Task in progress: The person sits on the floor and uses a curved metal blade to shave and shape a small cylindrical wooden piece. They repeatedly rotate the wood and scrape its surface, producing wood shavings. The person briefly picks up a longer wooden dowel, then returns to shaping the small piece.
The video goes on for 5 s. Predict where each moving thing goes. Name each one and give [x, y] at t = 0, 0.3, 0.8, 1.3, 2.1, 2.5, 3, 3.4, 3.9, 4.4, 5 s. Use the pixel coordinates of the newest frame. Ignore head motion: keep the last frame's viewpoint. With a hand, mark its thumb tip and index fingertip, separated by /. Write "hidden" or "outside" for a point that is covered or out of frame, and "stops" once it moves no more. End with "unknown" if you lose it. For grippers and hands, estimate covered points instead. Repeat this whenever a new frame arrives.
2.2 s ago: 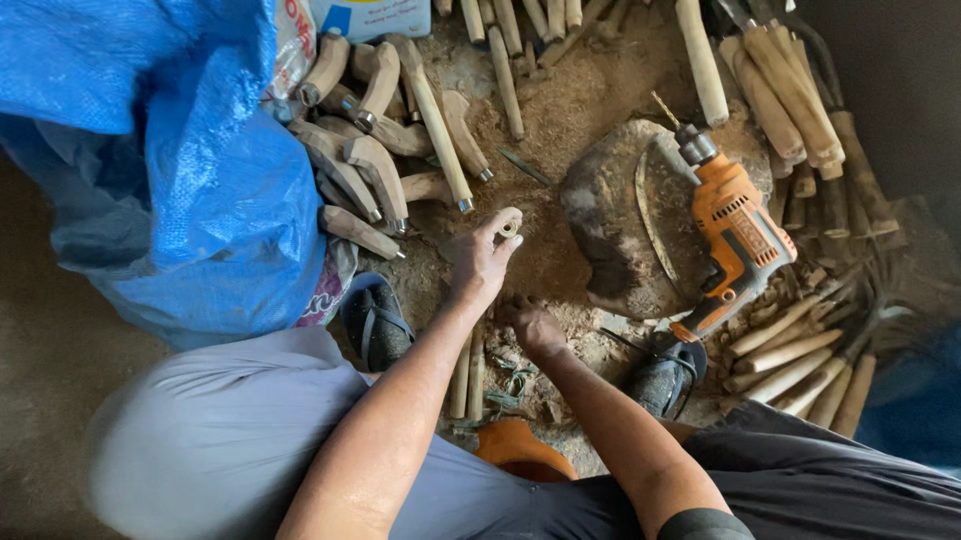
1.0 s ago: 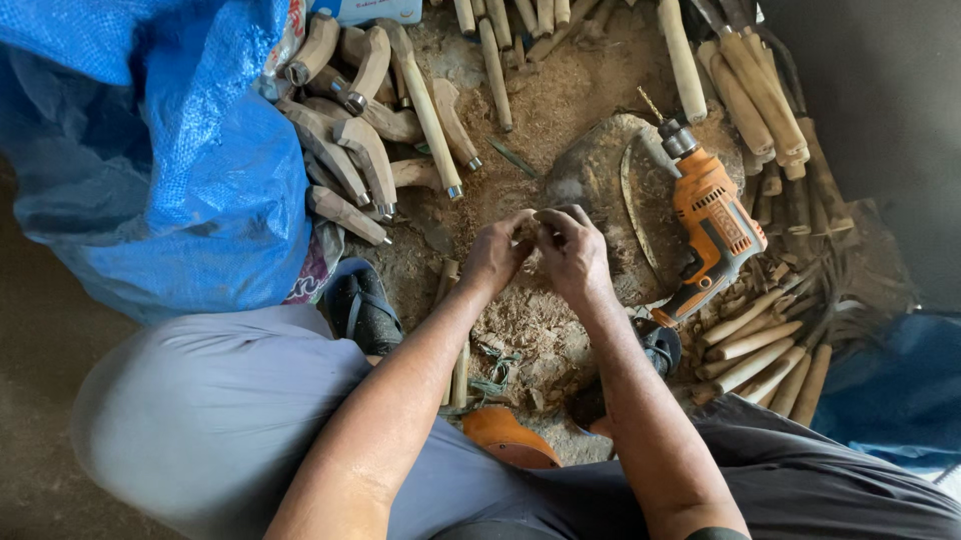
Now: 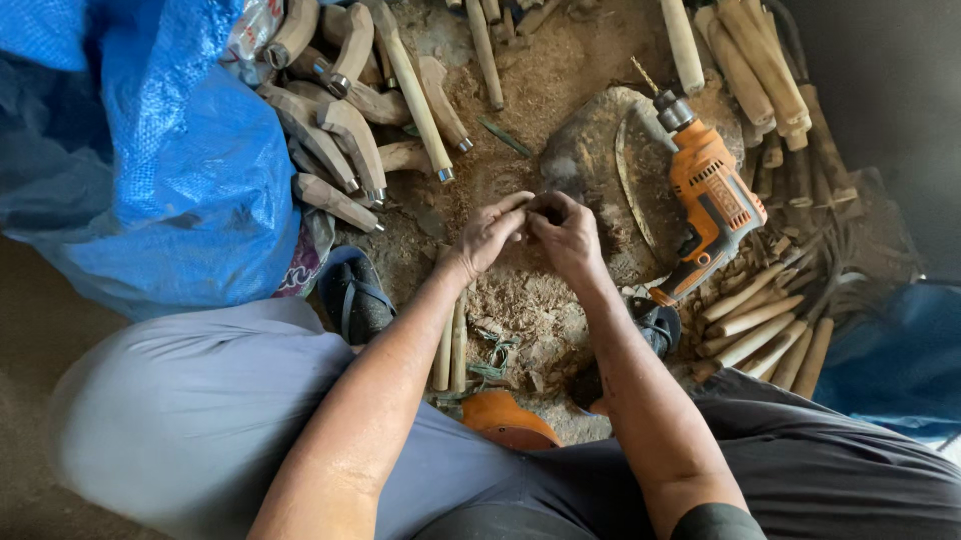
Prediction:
left hand: [521, 217]/[531, 200] [516, 202]/[525, 198] [514, 202]/[523, 202] [522, 205]/[530, 203] [505, 205]/[522, 216] [511, 207]/[526, 212] [519, 213]/[527, 200] [522, 204]/[529, 196] [522, 206]/[529, 197] [519, 206]/[532, 202] [523, 213]/[527, 205]
right hand: [536, 218]/[537, 205] [551, 241]/[555, 220] [547, 263]/[549, 238] [542, 285]/[536, 275] [536, 214]/[525, 203] [532, 215]/[528, 207] [529, 211]/[533, 195] [542, 257]/[550, 246] [520, 275]/[523, 275] [531, 208]/[532, 198] [535, 220]/[533, 207]

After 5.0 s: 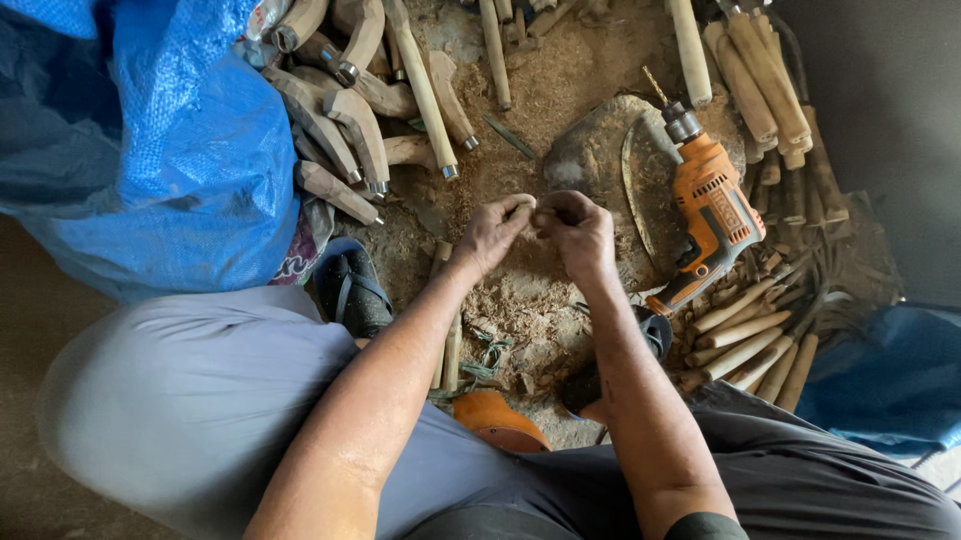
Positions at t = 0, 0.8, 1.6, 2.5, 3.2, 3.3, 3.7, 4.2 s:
cylindrical wooden handle with drilled hole: [527, 216] [498, 192] [473, 169] [515, 208] [524, 212] stops
left hand: [530, 210]/[533, 202] [504, 181]/[513, 191] [478, 159]/[484, 162] [522, 198]/[527, 195] [520, 201]/[526, 208] [523, 200]/[531, 204] [525, 207]/[531, 202] [531, 217]/[536, 204]
right hand: [542, 218]/[542, 205] [545, 225]/[541, 218] [519, 186]/[503, 156] [550, 226]/[552, 214] [541, 211]/[535, 201] [540, 212]/[535, 203] [539, 219]/[535, 195] [540, 211]/[541, 207]

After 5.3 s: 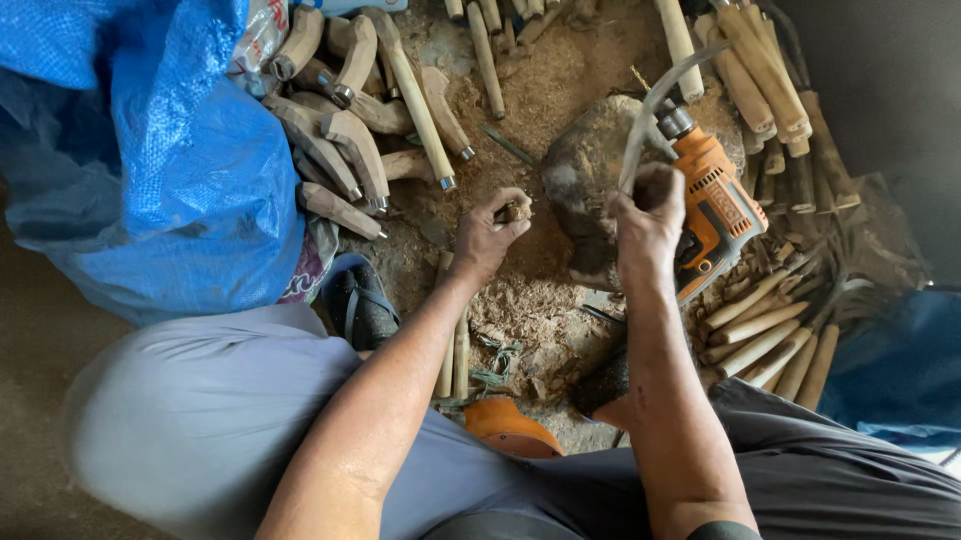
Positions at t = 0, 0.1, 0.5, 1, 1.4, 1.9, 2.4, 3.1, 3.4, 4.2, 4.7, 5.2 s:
curved metal sickle blade: [647, 114] [669, 98] [622, 182] [651, 197] [612, 202] [646, 198] [637, 190] [620, 167] [631, 140] [618, 158] stops
left hand: [532, 223]/[531, 207] [531, 222]/[531, 208] [531, 221]/[531, 211] [531, 221]/[529, 209] [536, 222]/[535, 209] [532, 221]/[529, 205] [529, 217]/[525, 201] [528, 219]/[527, 208] [516, 208]/[511, 193] [513, 210]/[508, 186] [524, 225]/[524, 200] [522, 225]/[523, 204]
right hand: [614, 196]/[637, 180] [615, 186]/[649, 166] [566, 199]/[576, 183] [565, 195]/[572, 187] [545, 197]/[549, 200] [561, 193]/[565, 192] [554, 192]/[558, 189] [590, 177]/[598, 176] [649, 192]/[661, 171] [510, 280]/[505, 265] [547, 218]/[553, 202] [537, 215]/[528, 198]

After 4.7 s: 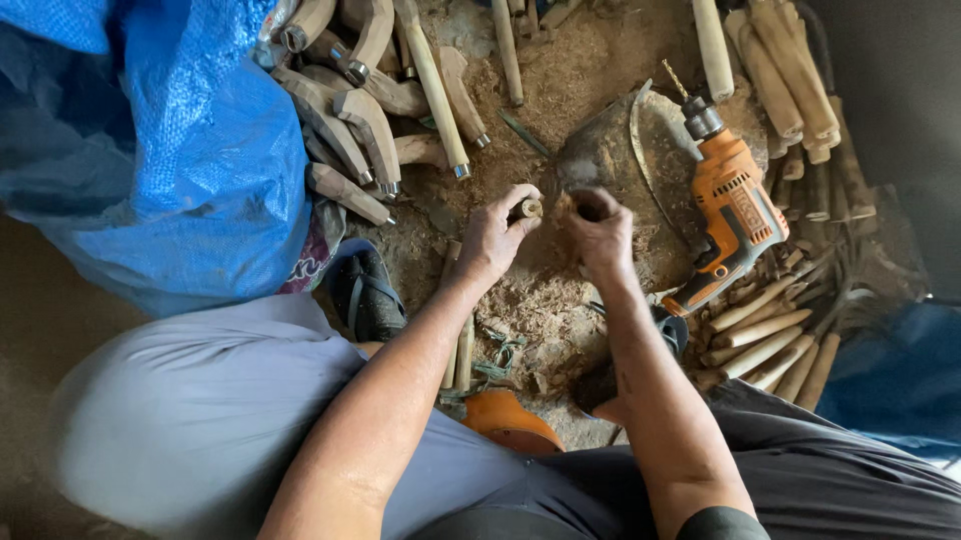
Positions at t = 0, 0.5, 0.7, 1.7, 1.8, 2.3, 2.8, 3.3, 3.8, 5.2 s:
left hand: [537, 222]/[539, 197] [534, 221]/[537, 200] [539, 223]/[540, 199] [540, 213]/[542, 204] [536, 211]/[539, 203] [525, 206]/[527, 203] [531, 212]/[531, 208] [529, 203]/[531, 198] [535, 210]/[541, 201] [544, 229]/[546, 210]
right hand: [560, 216]/[567, 200] [552, 213]/[544, 195] [547, 213]/[545, 206] [543, 214]/[546, 199] [543, 213]/[545, 201] [537, 216]/[537, 202] [540, 215]/[541, 205] [533, 214]/[536, 209] [543, 212]/[547, 204] [631, 207]/[649, 188]

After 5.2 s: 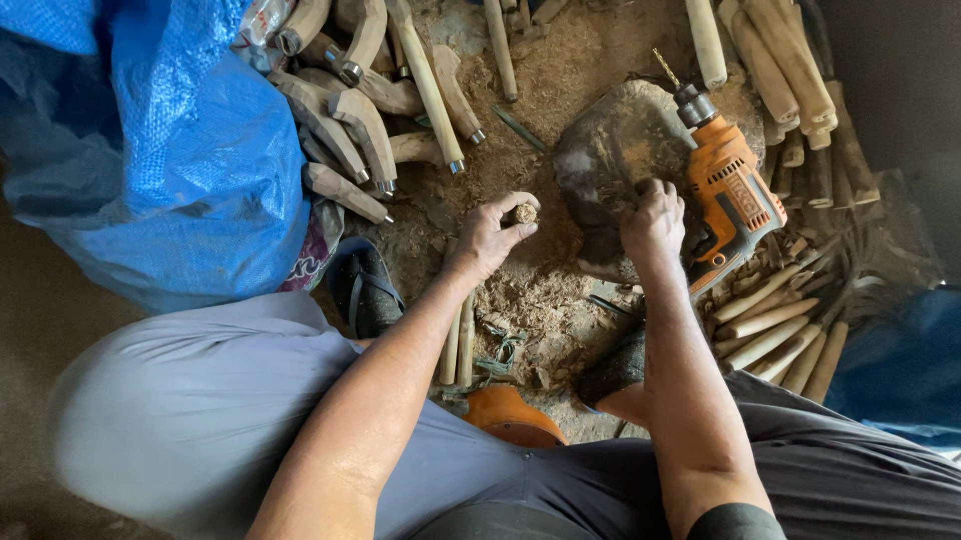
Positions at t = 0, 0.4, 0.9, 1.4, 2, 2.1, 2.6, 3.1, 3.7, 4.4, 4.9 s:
curved metal sickle blade: [619, 158] [689, 145] [653, 196] [642, 224] [627, 235] [644, 234] [614, 224] [642, 222] [633, 217] [633, 219] [632, 202]
right hand: [625, 206]/[642, 187] [599, 183]/[608, 170] [562, 191]/[568, 190] [554, 214]/[560, 211] [550, 216]/[554, 213] [552, 217]/[558, 213] [552, 217]/[552, 211] [560, 217]/[562, 210] [547, 209]/[551, 210] stops

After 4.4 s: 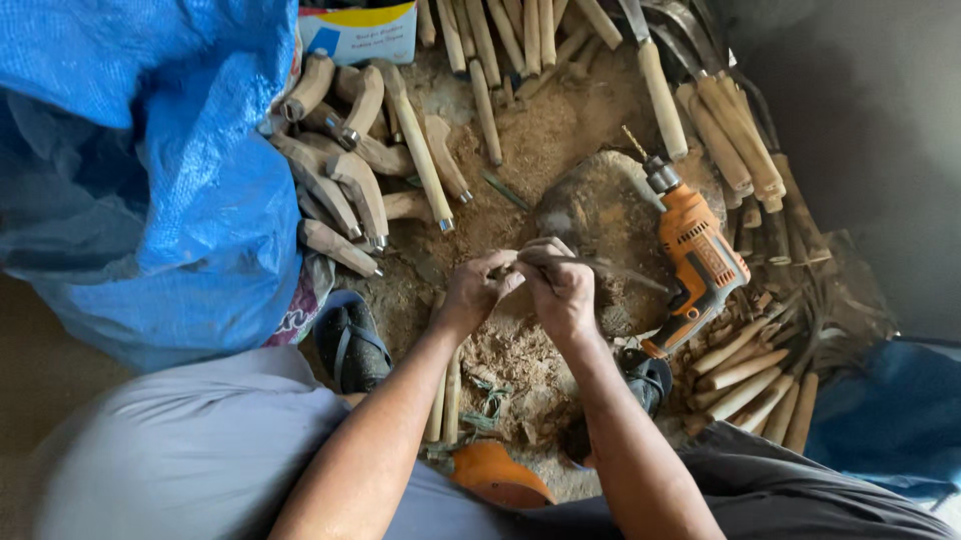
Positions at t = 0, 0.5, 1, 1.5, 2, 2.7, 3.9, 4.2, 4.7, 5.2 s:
cylindrical wooden handle with drilled hole: [505, 272] [508, 264] [505, 258] stops
curved metal sickle blade: [596, 264] [595, 247] [615, 246] [620, 239] [624, 239] [599, 188] [595, 212] stops
left hand: [524, 272]/[524, 252] [508, 272]/[520, 246] [506, 264]/[517, 252] [501, 263]/[514, 248] [502, 263]/[515, 246] [500, 254]/[513, 239] [508, 262]/[514, 249] [509, 260]/[515, 248] stops
right hand: [519, 259]/[521, 255] [522, 254]/[523, 251] [529, 246]/[532, 247] [526, 241]/[529, 244] [527, 242]/[530, 242] [606, 235]/[609, 219] [525, 253]/[525, 242] stops

